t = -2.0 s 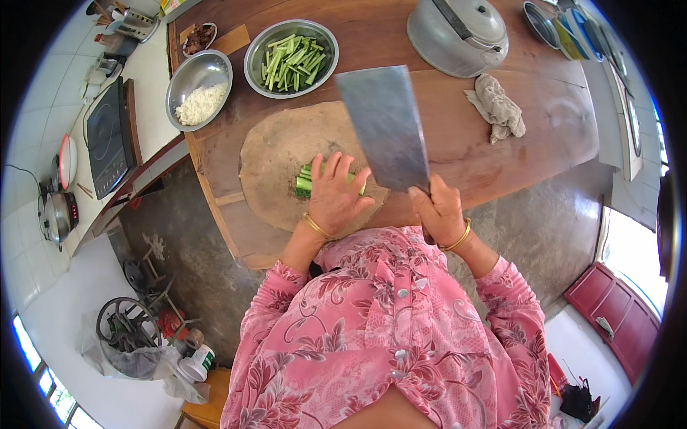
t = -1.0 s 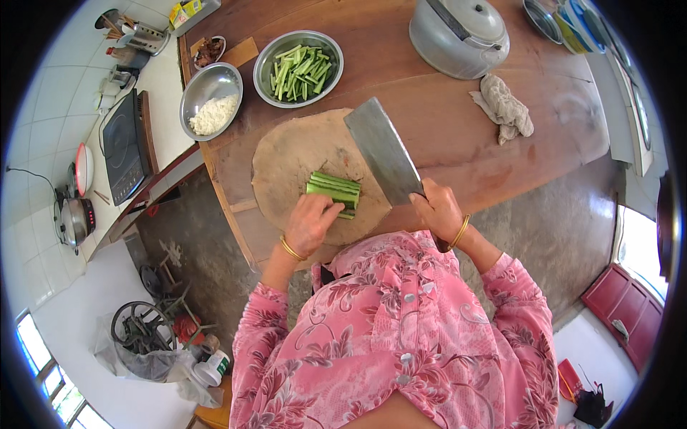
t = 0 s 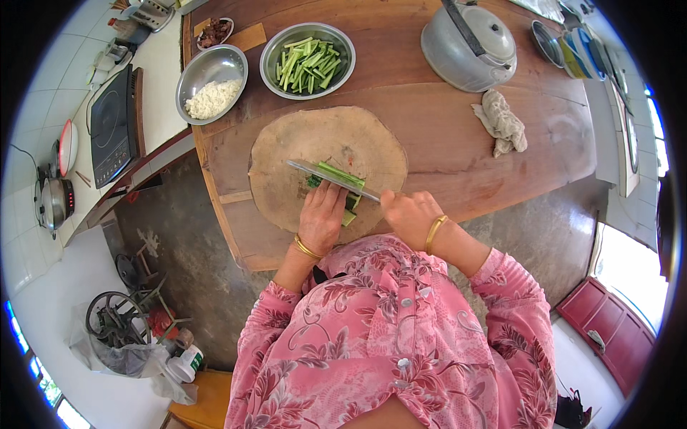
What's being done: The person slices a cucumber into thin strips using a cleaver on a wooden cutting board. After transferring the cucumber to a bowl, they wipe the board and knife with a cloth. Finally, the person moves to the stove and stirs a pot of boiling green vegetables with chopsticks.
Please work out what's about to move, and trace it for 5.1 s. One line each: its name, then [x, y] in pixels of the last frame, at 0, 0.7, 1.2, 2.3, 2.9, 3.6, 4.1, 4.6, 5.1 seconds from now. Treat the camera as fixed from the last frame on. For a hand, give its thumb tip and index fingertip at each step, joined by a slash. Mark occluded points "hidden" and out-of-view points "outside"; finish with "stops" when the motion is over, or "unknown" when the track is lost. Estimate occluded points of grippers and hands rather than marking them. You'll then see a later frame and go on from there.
left hand: [340, 210]/[343, 186] [338, 208]/[339, 187] [337, 209]/[338, 189] [335, 211]/[337, 194] [335, 210]/[335, 199] stops
right hand: [399, 216]/[397, 208] [402, 215]/[400, 206] [397, 216]/[393, 206] [397, 220]/[392, 207] [394, 223]/[388, 209] [388, 220]/[387, 207] [394, 222]/[389, 209] [391, 222]/[387, 209] [384, 221]/[381, 208]

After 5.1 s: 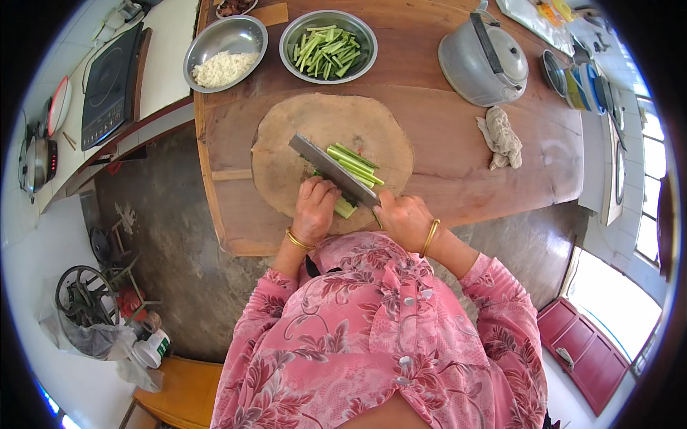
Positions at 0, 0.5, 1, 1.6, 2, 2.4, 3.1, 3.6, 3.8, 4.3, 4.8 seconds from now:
steel cleaver with wooden handle: [334, 171] [337, 177] [338, 184] [336, 194] [334, 196] [335, 188] [334, 194] [323, 229] [345, 232] [408, 146] [404, 135]
bunch of cucumber slices and strips: [346, 176] [347, 176] [346, 177] [346, 177] [346, 177] [344, 178] [353, 168] [350, 170] [358, 178] [339, 148] [327, 153]
left hand: [337, 197]/[337, 190] [334, 203]/[335, 193] [328, 209]/[332, 200] [322, 210]/[326, 201] [320, 211]/[324, 203] [323, 217]/[326, 209] [325, 226]/[335, 217] [334, 193]/[345, 184] [344, 192]/[370, 160] [340, 170]/[335, 134] [373, 225]/[379, 217]
right hand: [387, 215]/[386, 202] [391, 221]/[389, 209] [391, 226]/[389, 214] [390, 232]/[390, 224] [387, 232]/[390, 226] [386, 229]/[388, 221] [386, 227]/[383, 211] [365, 247]/[367, 242] [401, 246]/[399, 240] [432, 203]/[432, 197] [425, 191]/[428, 191]

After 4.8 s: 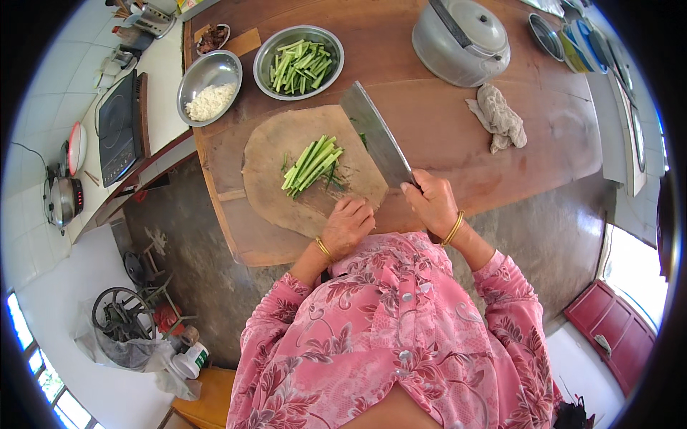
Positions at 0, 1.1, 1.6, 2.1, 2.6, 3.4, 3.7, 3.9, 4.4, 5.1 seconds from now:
steel cleaver with wooden handle: [377, 135] [352, 143] [346, 152] [323, 175] [314, 169] [374, 168] [335, 172] [314, 163] [317, 84] [340, 65]
bunch of cucumber slices and strips: [311, 165] [314, 163] [315, 167] [323, 169] [325, 167] [323, 168] [316, 165] [304, 159] [298, 60] hidden
left hand: [366, 228]/[369, 220] [306, 181]/[273, 157] [313, 182]/[287, 152] [318, 189]/[301, 160] [314, 190]/[308, 172] [324, 198]/[312, 149] [335, 186]/[302, 149] [321, 173]/[287, 146] [318, 74]/[302, 49] [279, 46]/[280, 43]
right hand: [406, 188]/[411, 187] [382, 198]/[385, 187] [379, 212]/[382, 203] [360, 231]/[363, 219] [360, 227]/[359, 213] [393, 208]/[394, 215] [356, 209]/[360, 216] [333, 204]/[339, 211] [327, 116]/[331, 125] [358, 95]/[360, 105]

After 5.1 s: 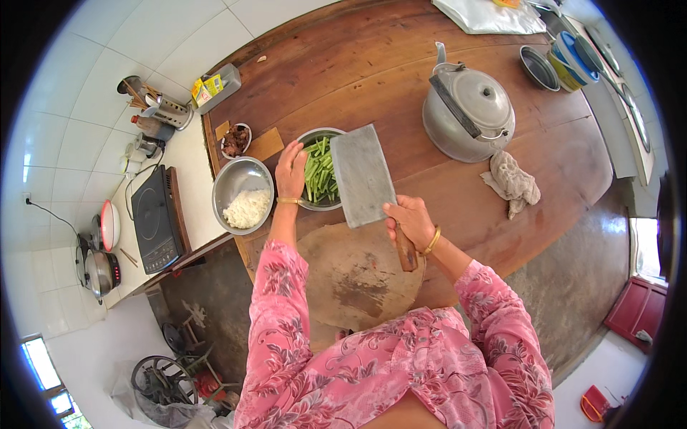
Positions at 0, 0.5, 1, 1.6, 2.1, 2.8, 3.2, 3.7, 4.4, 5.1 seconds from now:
steel cleaver with wooden handle: [363, 177] [334, 185] [395, 219] [367, 237] [516, 237] [542, 197] [462, 280] [433, 289] [430, 230] [427, 313]
beige dishcloth: [512, 182] [512, 182] [512, 182] [512, 182] [512, 182] [479, 235] [452, 261] [415, 232] [398, 306] [351, 283]
left hand: [301, 154]/[301, 148] [269, 185]/[307, 164] [327, 174]/[326, 154] [319, 212]/[336, 210] [457, 229]/[465, 198] [476, 259]/[469, 229] [462, 263]/[451, 237] [390, 277]/[410, 248] [388, 322]/[379, 306] [345, 280]/[343, 262]
right hand: [383, 206]/[387, 215] [360, 210]/[364, 219] [417, 265]/[418, 266] [411, 282]/[412, 276] [516, 284]/[514, 288] [547, 239]/[547, 246] [478, 301]/[480, 304] [470, 308]/[468, 311] [454, 266]/[458, 266] [466, 337]/[469, 336]

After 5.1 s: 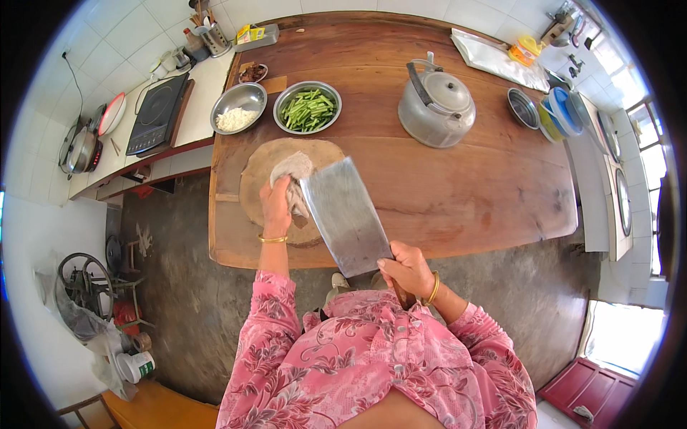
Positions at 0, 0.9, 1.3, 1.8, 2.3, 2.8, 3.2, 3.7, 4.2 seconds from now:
steel cleaver with wooden handle: [347, 217] [349, 175] [343, 220] [423, 181] [448, 192] [434, 207] [436, 206] [470, 212] [528, 211]
beige dishcloth: [292, 180] [375, 204] [295, 189] [271, 187] [407, 242] [281, 272] [214, 190] [296, 261] [480, 259]
left hand: [289, 175]/[294, 166] [387, 229]/[381, 202] [270, 193]/[297, 176] [277, 207]/[273, 190] [406, 251]/[415, 236] [272, 283]/[274, 272] [210, 208]/[202, 188] [310, 278]/[307, 259] [475, 272]/[481, 270]
right hand: [381, 260]/[384, 264] [379, 246]/[386, 243] [376, 260]/[381, 265] [427, 216]/[427, 225] [450, 227]/[449, 237] [437, 243]/[436, 249] [438, 240]/[438, 250] [469, 243]/[466, 249] [525, 236]/[523, 242]

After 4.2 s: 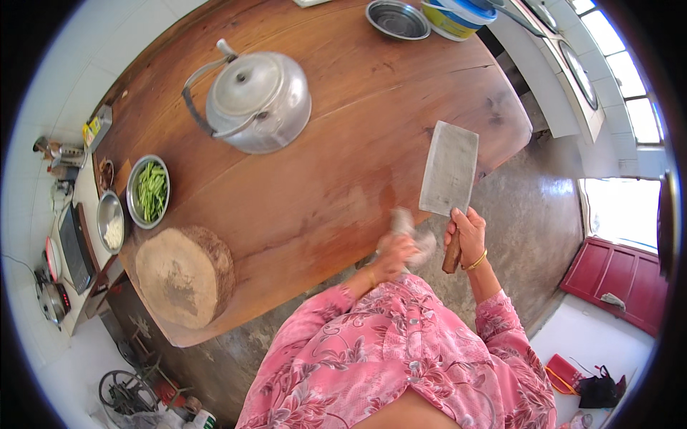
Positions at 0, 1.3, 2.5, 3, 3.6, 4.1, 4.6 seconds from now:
steel cleaver with wooden handle: [450, 171] [487, 169] [376, 138] [389, 146] [367, 123] stops
beige dishcloth: [410, 239] [363, 217] [174, 132] [160, 87] [216, 147] [247, 338] [197, 347]
left hand: [408, 259]/[416, 252] [370, 235]/[376, 223] [170, 122]/[154, 131] [167, 76]/[162, 69] [238, 149]/[230, 135] [258, 337]/[256, 331] [189, 350]/[187, 348]
right hand: [454, 209]/[453, 217] [489, 209]/[488, 216] [399, 211]/[395, 183] [391, 204]/[395, 180] [377, 173]/[376, 151] [378, 168]/[378, 143] [285, 233]/[282, 225]

